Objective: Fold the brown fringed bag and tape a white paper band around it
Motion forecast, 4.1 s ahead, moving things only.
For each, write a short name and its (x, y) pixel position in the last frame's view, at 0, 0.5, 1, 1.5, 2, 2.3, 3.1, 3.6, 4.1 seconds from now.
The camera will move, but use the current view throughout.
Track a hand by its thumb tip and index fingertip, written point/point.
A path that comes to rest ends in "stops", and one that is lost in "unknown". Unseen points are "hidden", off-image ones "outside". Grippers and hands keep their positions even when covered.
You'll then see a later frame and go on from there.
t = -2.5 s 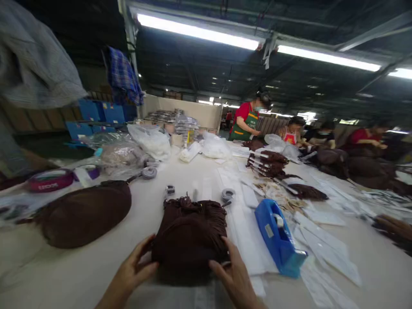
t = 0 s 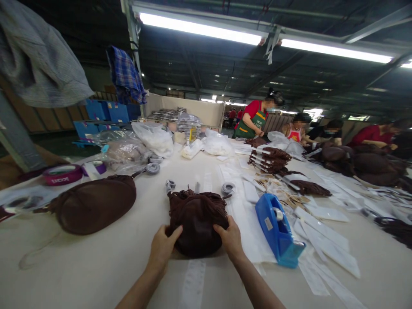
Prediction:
left hand: (183, 226)/(177, 224) (180, 222)/(178, 218) (179, 222)/(178, 219) (176, 225)/(179, 219) (177, 223)/(175, 218) (177, 223)/(175, 219) (176, 221)/(164, 222) (176, 220)/(176, 212) (173, 227)/(166, 228)
right hand: (216, 225)/(221, 220) (241, 217)/(242, 217) (230, 221)/(220, 211) (229, 224)/(224, 220) (225, 228)/(222, 215) (222, 226)/(221, 219) (224, 223)/(227, 222) (223, 227)/(226, 227) (228, 236)/(232, 233)

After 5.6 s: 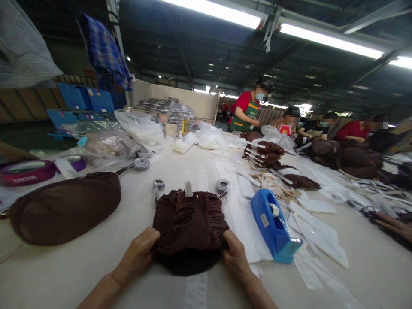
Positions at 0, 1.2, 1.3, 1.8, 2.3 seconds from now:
left hand: (155, 241)/(154, 246) (166, 224)/(168, 223) (161, 222)/(160, 225) (188, 206)/(187, 202) unknown

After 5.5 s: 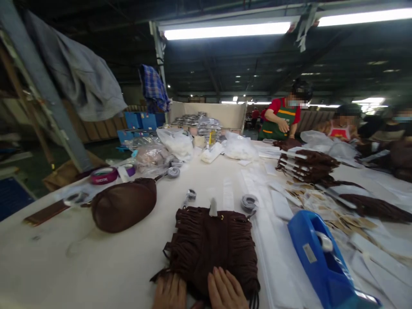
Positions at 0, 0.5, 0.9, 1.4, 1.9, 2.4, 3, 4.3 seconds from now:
brown fringed bag: (211, 253) (210, 254) (209, 253) (208, 250) (211, 251) (210, 249) (206, 252) (214, 225)
right hand: (220, 288)/(209, 277) (222, 291)/(207, 273) (222, 290)/(208, 274) (221, 294)/(209, 277) (221, 297)/(209, 276) (220, 299)/(208, 278) (214, 250)/(218, 234) unknown

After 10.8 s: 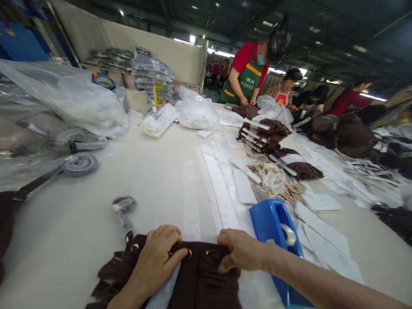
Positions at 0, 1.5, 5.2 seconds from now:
brown fringed bag: (180, 279) (189, 262) hidden
left hand: (187, 247)/(182, 249) (201, 211)/(190, 217) unknown

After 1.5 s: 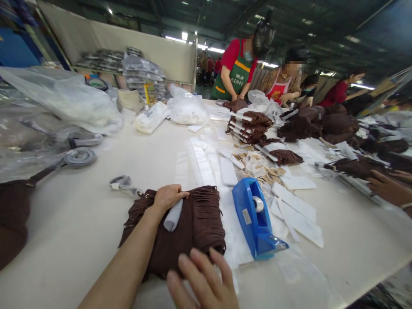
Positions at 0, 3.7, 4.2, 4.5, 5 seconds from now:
brown fringed bag: (178, 230) hidden (151, 228) stops
white rectangular card: (228, 170) hidden (222, 266) (192, 282) (155, 301)

